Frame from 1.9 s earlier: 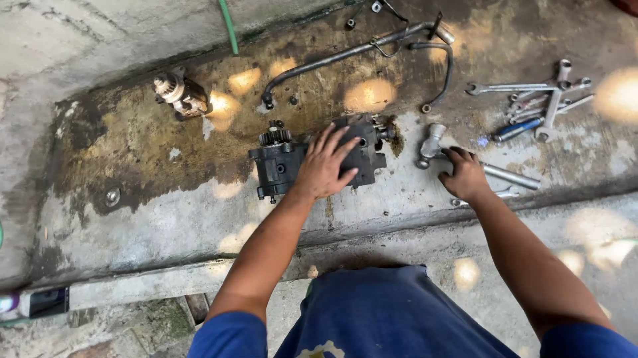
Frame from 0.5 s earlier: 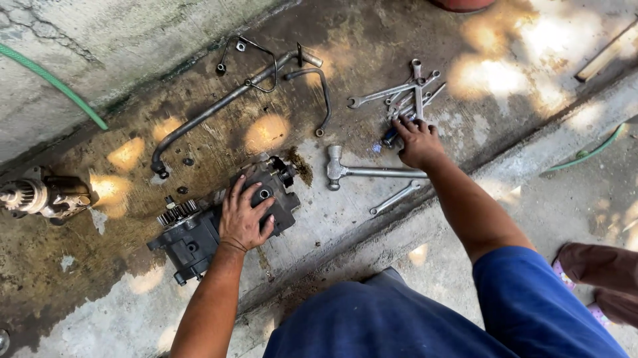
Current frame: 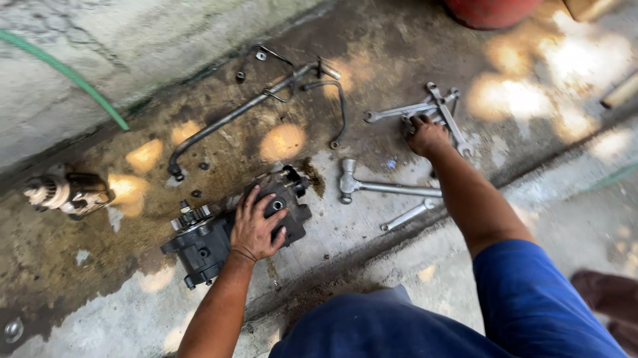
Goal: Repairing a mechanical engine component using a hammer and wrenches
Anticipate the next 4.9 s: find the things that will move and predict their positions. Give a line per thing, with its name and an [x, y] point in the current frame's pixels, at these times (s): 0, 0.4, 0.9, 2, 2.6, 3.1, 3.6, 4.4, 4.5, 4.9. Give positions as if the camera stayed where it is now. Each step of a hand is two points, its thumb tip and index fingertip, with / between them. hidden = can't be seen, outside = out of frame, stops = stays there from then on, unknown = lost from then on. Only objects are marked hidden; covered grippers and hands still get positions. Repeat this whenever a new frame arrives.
ball-peen hammer: [382, 187] [382, 187] [382, 187] [382, 187] [382, 187] [380, 187] [348, 167] [326, 214] [327, 214] [340, 222]
medium combination wrench: [409, 124] [393, 142] [370, 167] [304, 221] [303, 225] [309, 219] [316, 217] [322, 228] [320, 225] [318, 223]
large combination wrench: [448, 118] [433, 114] stops
left hand: [284, 226]/[286, 210] [292, 225]/[290, 201] [292, 216]/[282, 179] [291, 215]/[286, 187] [291, 213]/[285, 189] [286, 190]/[284, 189] [291, 190]/[288, 181] [294, 190]/[290, 184] stops
right hand: [410, 136]/[415, 124] [409, 128]/[423, 127] [366, 193]/[370, 184] [307, 237]/[305, 228] [303, 224]/[305, 231] [388, 197]/[395, 187] [357, 203]/[365, 187] [364, 223]/[370, 218] [361, 226]/[367, 220] [375, 237]/[380, 226]

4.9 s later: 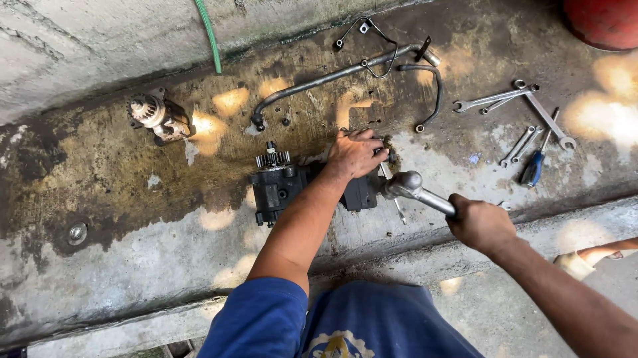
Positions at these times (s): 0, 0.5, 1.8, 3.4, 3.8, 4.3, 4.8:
ball-peen hammer: [428, 198] [437, 200] [492, 178] stops
medium combination wrench: [394, 196] [393, 195] [407, 140] [429, 237] [428, 239] [428, 239] [415, 229]
left hand: [386, 155]/[378, 152] [383, 153]/[375, 154] [371, 181]/[358, 145] [379, 152]/[373, 152] [382, 139]/[377, 148] [386, 144]/[381, 151] [364, 139]/[357, 134]
right hand: [452, 224]/[458, 216] [450, 222]/[458, 207] [413, 127]/[404, 132] [413, 253]/[420, 245] [411, 252]/[420, 244] [413, 254]/[419, 244] [416, 235]/[407, 222]

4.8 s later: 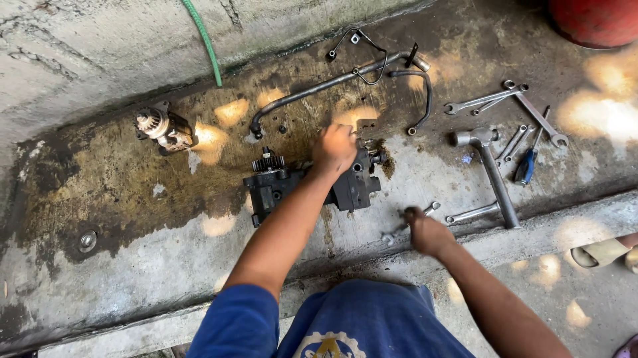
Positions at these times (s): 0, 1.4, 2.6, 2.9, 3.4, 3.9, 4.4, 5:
medium combination wrench: [411, 223] [382, 196] stops
left hand: [355, 136]/[348, 132] [323, 154]/[319, 145] stops
right hand: [412, 229]/[403, 216] [356, 152]/[359, 151] [358, 148]/[361, 146] [357, 152]/[359, 149] [355, 149]/[359, 144] [363, 153]/[359, 148] [357, 142]/[359, 149] [354, 145]/[357, 151]

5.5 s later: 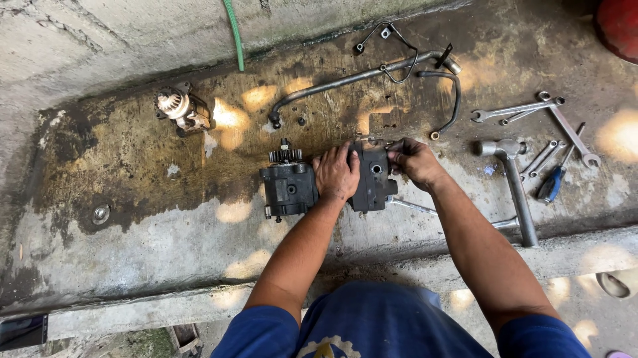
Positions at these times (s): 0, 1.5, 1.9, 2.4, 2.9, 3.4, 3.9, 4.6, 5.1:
right hand: [388, 151]/[389, 150] [391, 143]/[393, 154] [389, 154]/[392, 148] [390, 147]/[392, 156] [392, 149]/[392, 152] [392, 152]/[394, 148] [389, 153]/[393, 149] [398, 161]/[392, 156] [403, 157]/[402, 152]

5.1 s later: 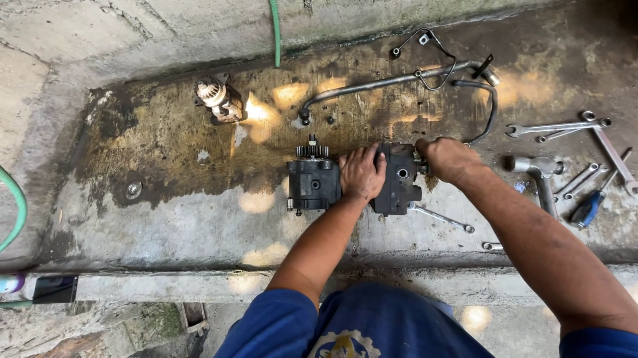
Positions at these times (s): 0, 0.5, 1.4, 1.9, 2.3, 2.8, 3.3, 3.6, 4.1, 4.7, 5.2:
medium combination wrench: [441, 217] [441, 217] [441, 217] [441, 217] [441, 217] [441, 217] [441, 217] [441, 217] [441, 217] [442, 219] [455, 183]
long metal bolt: [418, 154] [420, 154] [420, 152] [422, 154] [431, 162] [451, 162] [470, 161] [481, 161] [492, 160] [472, 166] [472, 166]
left hand: [381, 155]/[376, 145] [382, 154]/[377, 144] [382, 152]/[376, 143] [383, 153]/[378, 143] [421, 158]/[424, 154] [418, 135]/[427, 141] [423, 165]/[426, 160] [443, 167]/[443, 157] [456, 135]/[455, 126] [404, 149]/[411, 140] [407, 149]/[414, 138]
right hand: [433, 167]/[432, 162] [434, 160]/[432, 157] [436, 167]/[432, 156] [437, 170]/[438, 167] [431, 178]/[440, 153] [429, 231]/[431, 221] [416, 207]/[421, 192] [441, 175]/[448, 165] [471, 167]/[475, 164] [448, 232]/[451, 226] [449, 182]/[444, 175]

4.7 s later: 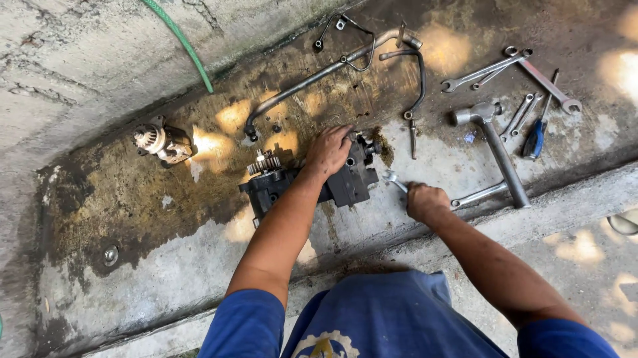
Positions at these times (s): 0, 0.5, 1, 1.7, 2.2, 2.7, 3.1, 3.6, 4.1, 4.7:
ball-peen hammer: [497, 147] [497, 147] [497, 147] [497, 147] [497, 147] [497, 147] [492, 144] [441, 138] [432, 141] [424, 156]
medium combination wrench: [409, 191] [400, 158] [379, 143] [385, 153] [375, 169] [382, 162] [384, 165] [386, 165] [389, 164] [391, 168]
left hand: [347, 139]/[352, 128] [348, 139]/[352, 126] [349, 137]/[353, 125] [350, 140]/[361, 128] [349, 139]/[360, 132] [357, 136]/[357, 133] [360, 137]/[360, 139] [360, 136]/[358, 140] [365, 132]/[362, 135] [362, 136]/[365, 137]
right hand: [416, 202]/[418, 196] [392, 160]/[387, 154] [366, 139]/[367, 139] [371, 151]/[374, 150] [361, 168]/[363, 163] [405, 167]/[401, 145] [484, 165]/[492, 171] [435, 180]/[444, 162] [435, 182]/[440, 163] [441, 190]/[447, 174]

